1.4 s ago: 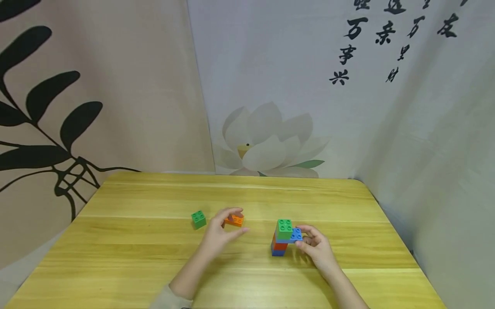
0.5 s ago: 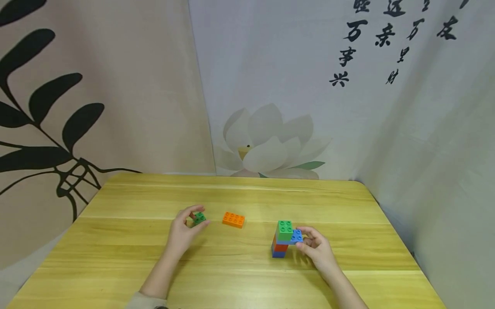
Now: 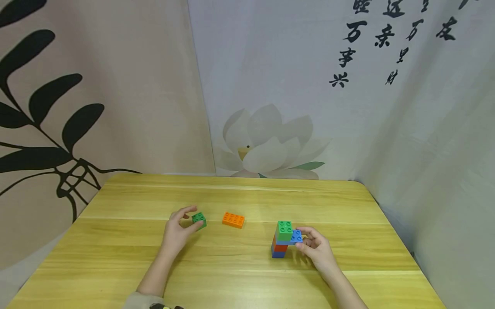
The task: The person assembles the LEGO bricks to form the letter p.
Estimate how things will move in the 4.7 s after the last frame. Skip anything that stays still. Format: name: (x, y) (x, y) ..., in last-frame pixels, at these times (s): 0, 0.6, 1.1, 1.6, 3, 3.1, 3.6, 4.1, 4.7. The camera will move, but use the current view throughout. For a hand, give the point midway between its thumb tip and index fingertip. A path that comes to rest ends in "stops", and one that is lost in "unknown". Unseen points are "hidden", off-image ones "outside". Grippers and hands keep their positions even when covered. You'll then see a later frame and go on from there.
green square LEGO brick: (199, 220) (199, 221) (199, 221) (199, 219) (214, 212) (217, 213) (230, 213) (252, 214) (276, 213)
left hand: (196, 214) (193, 218) (193, 220) (193, 218) (208, 211) (210, 211) (225, 214) (245, 214) (270, 213)

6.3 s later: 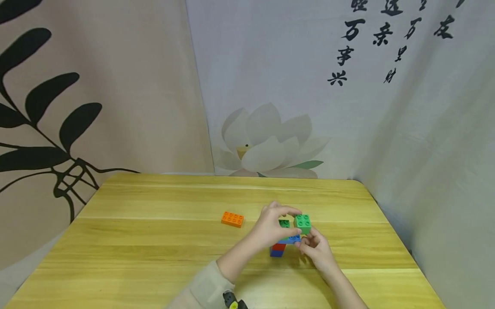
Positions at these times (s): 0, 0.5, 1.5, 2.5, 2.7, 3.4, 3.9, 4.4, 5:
left hand: (297, 222) (298, 226) (297, 229) (292, 226) (292, 225) (287, 219) (269, 211) (249, 208) (232, 206)

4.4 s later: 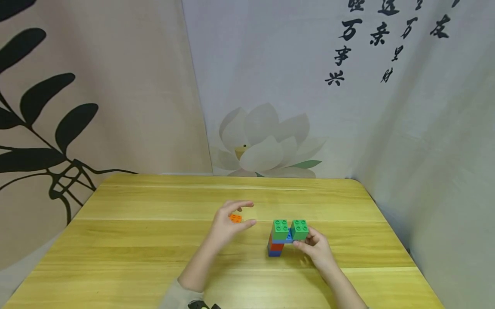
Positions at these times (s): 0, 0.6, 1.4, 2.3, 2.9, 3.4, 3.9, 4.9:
orange rectangular LEGO brick: (234, 219) (234, 219) (234, 219) (231, 220) (231, 221) (230, 221) (230, 217) (241, 211)
left hand: (251, 213) (232, 211) (225, 214) (225, 217) (225, 218) (224, 218) (224, 215) (236, 210)

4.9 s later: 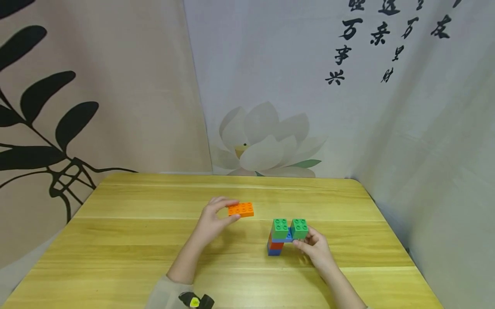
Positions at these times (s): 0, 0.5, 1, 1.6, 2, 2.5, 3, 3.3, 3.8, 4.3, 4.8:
orange rectangular LEGO brick: (241, 209) (249, 211) (265, 215) (280, 218) (286, 221) stops
left hand: (236, 209) (244, 211) (261, 215) (275, 217) (281, 219) (284, 220) stops

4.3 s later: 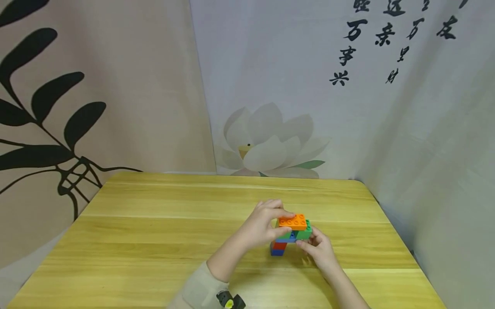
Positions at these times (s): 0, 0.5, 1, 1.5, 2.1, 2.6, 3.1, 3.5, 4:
blue, red and green LEGO stack: (282, 242) (282, 242) (281, 243) (280, 247) (288, 233) (278, 248) stops
left hand: (289, 224) (289, 224) (290, 223) (295, 224) (299, 230) (294, 228) stops

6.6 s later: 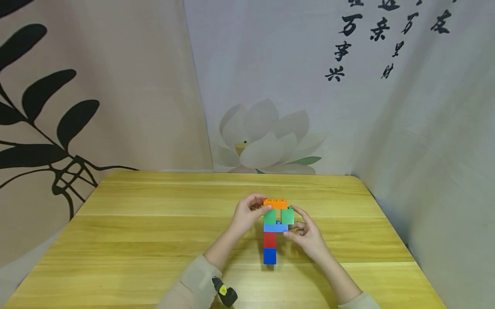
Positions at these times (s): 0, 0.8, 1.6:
left hand: (265, 202) (262, 203) (259, 210)

